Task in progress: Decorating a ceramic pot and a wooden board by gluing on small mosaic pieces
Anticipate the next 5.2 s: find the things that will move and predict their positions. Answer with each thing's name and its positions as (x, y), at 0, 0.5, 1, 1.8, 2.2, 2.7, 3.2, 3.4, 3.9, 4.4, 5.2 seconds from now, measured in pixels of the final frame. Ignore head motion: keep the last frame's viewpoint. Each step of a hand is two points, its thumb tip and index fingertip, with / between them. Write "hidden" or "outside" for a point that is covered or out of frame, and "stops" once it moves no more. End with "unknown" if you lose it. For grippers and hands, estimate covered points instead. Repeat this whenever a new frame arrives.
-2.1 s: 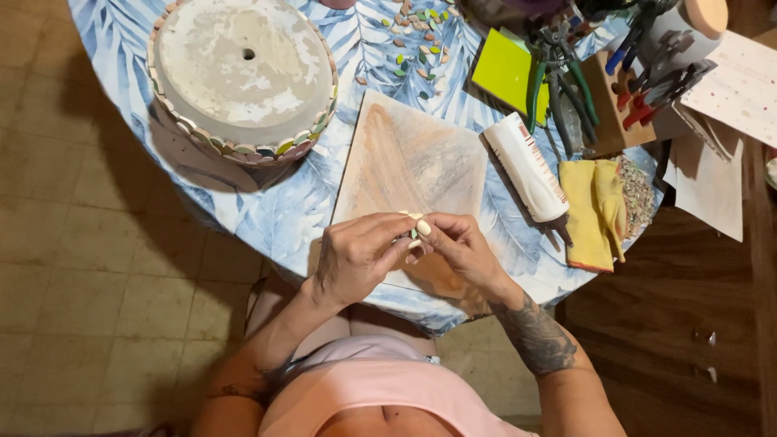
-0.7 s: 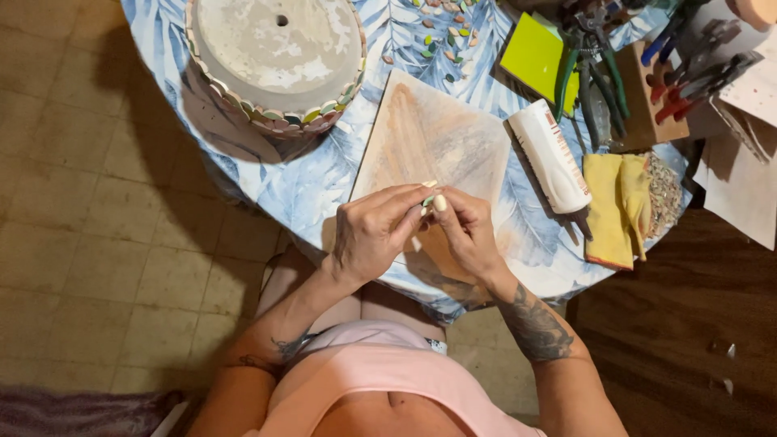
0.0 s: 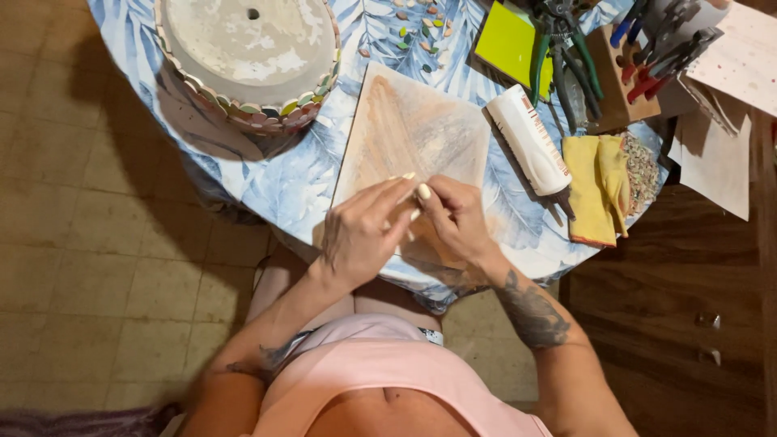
left hand: (411, 211)/(414, 187) (401, 266)/(399, 231) (398, 275)/(399, 232) (399, 278)/(399, 232) (401, 280)/(400, 231) (396, 285)/(400, 235) (400, 272)/(399, 231) (421, 194)/(422, 150) (418, 174)/(439, 145) (420, 175)/(436, 149) (404, 259)/(401, 224)
right hand: (420, 188)/(420, 208) (397, 182)/(410, 186) (424, 213)/(439, 223) (430, 221)/(445, 230) (382, 156)/(389, 165) (377, 141)/(381, 145) (467, 183)/(473, 187) (439, 158)/(443, 176) (432, 154)/(429, 180) (431, 157)/(427, 177) (373, 147)/(382, 148)

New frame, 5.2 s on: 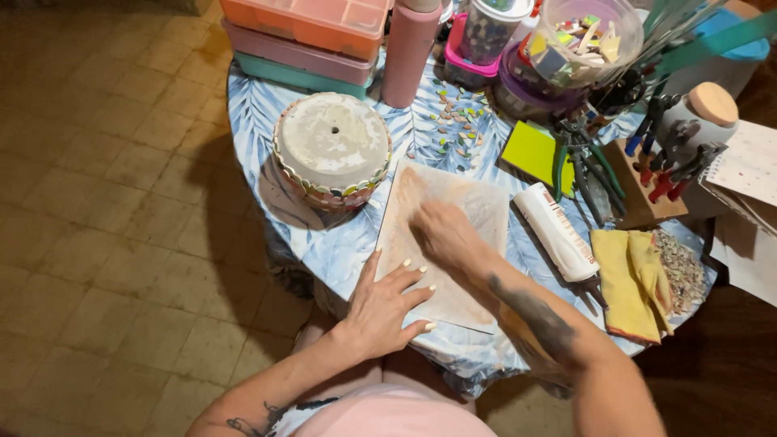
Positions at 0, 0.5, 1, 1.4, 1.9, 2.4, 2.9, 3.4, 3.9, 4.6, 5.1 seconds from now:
left hand: (431, 325)/(431, 293) (428, 336)/(431, 292) (427, 337)/(431, 293) (427, 338)/(431, 293) (426, 339)/(432, 292) (443, 292)/(447, 258) (449, 256)/(464, 241) (437, 297)/(435, 267) (430, 308)/(427, 275) (428, 316)/(427, 274) (428, 317)/(426, 274)
right hand: (412, 227)/(419, 228) (409, 220)/(418, 226) (452, 285)/(465, 295) (423, 250)/(435, 256) (398, 205)/(408, 211) (488, 252)/(491, 257) (463, 245)/(462, 258) (476, 284)/(484, 289) (410, 229)/(419, 228) (423, 248)/(429, 247) (396, 190)/(405, 190)

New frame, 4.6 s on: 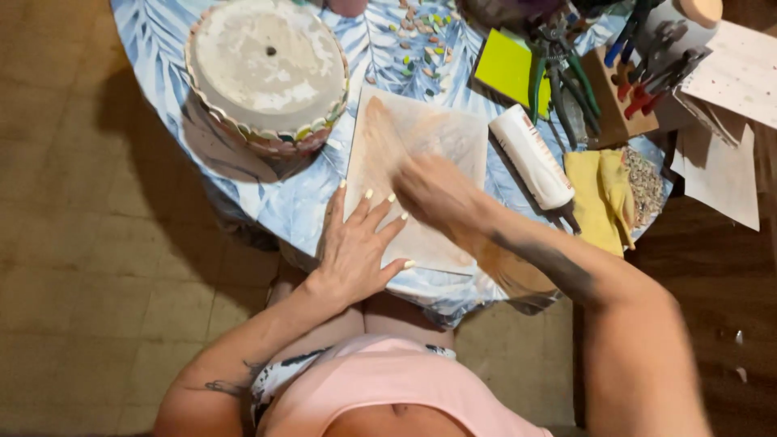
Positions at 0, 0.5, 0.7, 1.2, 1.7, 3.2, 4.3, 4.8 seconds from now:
left hand: (408, 264)/(403, 220) (409, 265)/(402, 220) (411, 267)/(405, 222) (424, 227)/(435, 198) (423, 223)/(436, 203) (412, 256)/(412, 230) (410, 267)/(410, 233) (437, 229)/(451, 201)
right hand: (397, 191)/(403, 188) (358, 124)/(369, 122) (436, 227)/(437, 224) (442, 215)/(441, 221) (438, 211)/(438, 221) (427, 217)/(436, 218) (409, 202)/(418, 202) (447, 214)/(450, 227)

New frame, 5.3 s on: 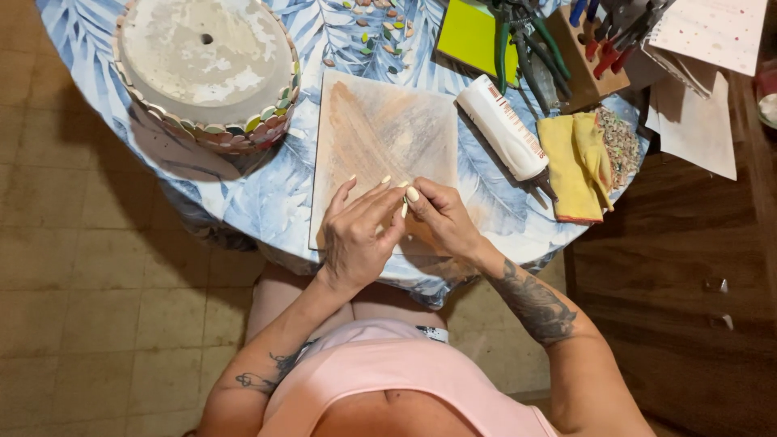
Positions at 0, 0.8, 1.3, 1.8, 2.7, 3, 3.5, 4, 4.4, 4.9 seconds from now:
left hand: (400, 210)/(407, 189) (394, 231)/(392, 202) (380, 249)/(379, 217) (387, 256)/(378, 218) (409, 217)/(418, 192) (402, 213)/(409, 199) (394, 235)/(388, 208) (387, 248)/(383, 216) (389, 256)/(383, 216) (388, 256)/(383, 217)
right hand: (408, 190)/(408, 213) (431, 211)/(439, 212) (336, 106)/(338, 109) (361, 178)/(369, 176) (417, 198)/(424, 218) (416, 196)/(421, 216) (427, 212)/(435, 213) (334, 134)/(343, 130) (384, 192)/(391, 189) (462, 241)/(464, 233)

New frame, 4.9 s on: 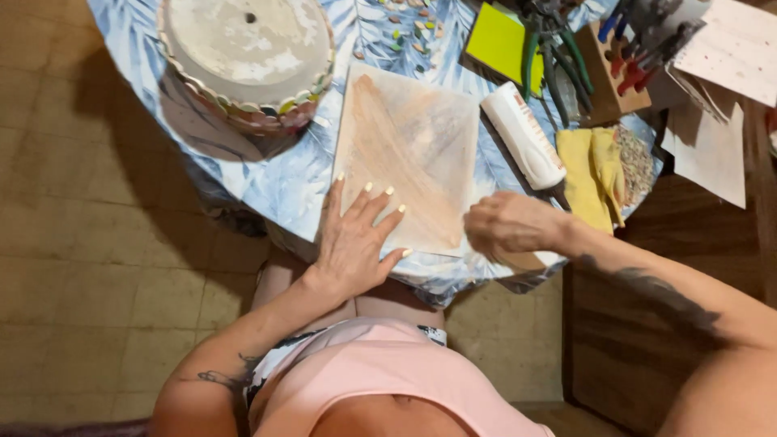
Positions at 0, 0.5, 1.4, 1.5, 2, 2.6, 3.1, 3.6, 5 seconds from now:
small green mosaic piece: hidden (432, 206) (430, 226) (429, 225) (412, 209) (425, 211) (434, 220) (436, 219) (414, 212)
white glue bottle with brown nozzle: (524, 140) (524, 140) (524, 140) (524, 140) (524, 138) (640, 143) (632, 179) (628, 182) (525, 126)
left hand: (404, 252)/(402, 213) (418, 219)/(434, 197) (425, 231)/(423, 225) (426, 232)/(425, 231) (401, 208)/(406, 206) (419, 210)/(416, 207) (430, 215)/(424, 218) (430, 218)/(426, 218) (404, 212)/(405, 214)
right hand: (477, 244)/(478, 236) (436, 203)/(432, 221) (440, 229)/(441, 231) (443, 231)/(440, 229) (516, 158)/(547, 133) (593, 186)/(637, 115) (569, 212)/(674, 168) (565, 214)/(669, 168) (506, 155)/(544, 121)

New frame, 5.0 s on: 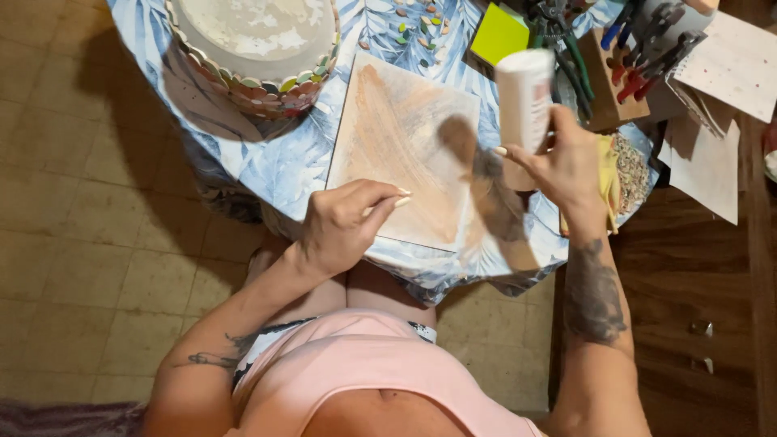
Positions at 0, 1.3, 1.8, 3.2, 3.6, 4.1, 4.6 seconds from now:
small green mosaic piece: (409, 195) (274, 89) (264, 82) stops
white glue bottle with brown nozzle: (524, 121) (502, 129) stops
left hand: (399, 196)/(401, 198) (263, 136)/(266, 135) (253, 131)/(244, 113) (247, 135)/(230, 108) (250, 144)/(230, 116) (277, 173)/(261, 152) (275, 175)/(261, 151)
right hand: (504, 152)/(544, 120) (285, 90)/(280, 87) (272, 81)/(271, 75) (288, 115)/(266, 82) (320, 131)/(313, 87) (301, 143)/(281, 109) (294, 126)/(272, 88)

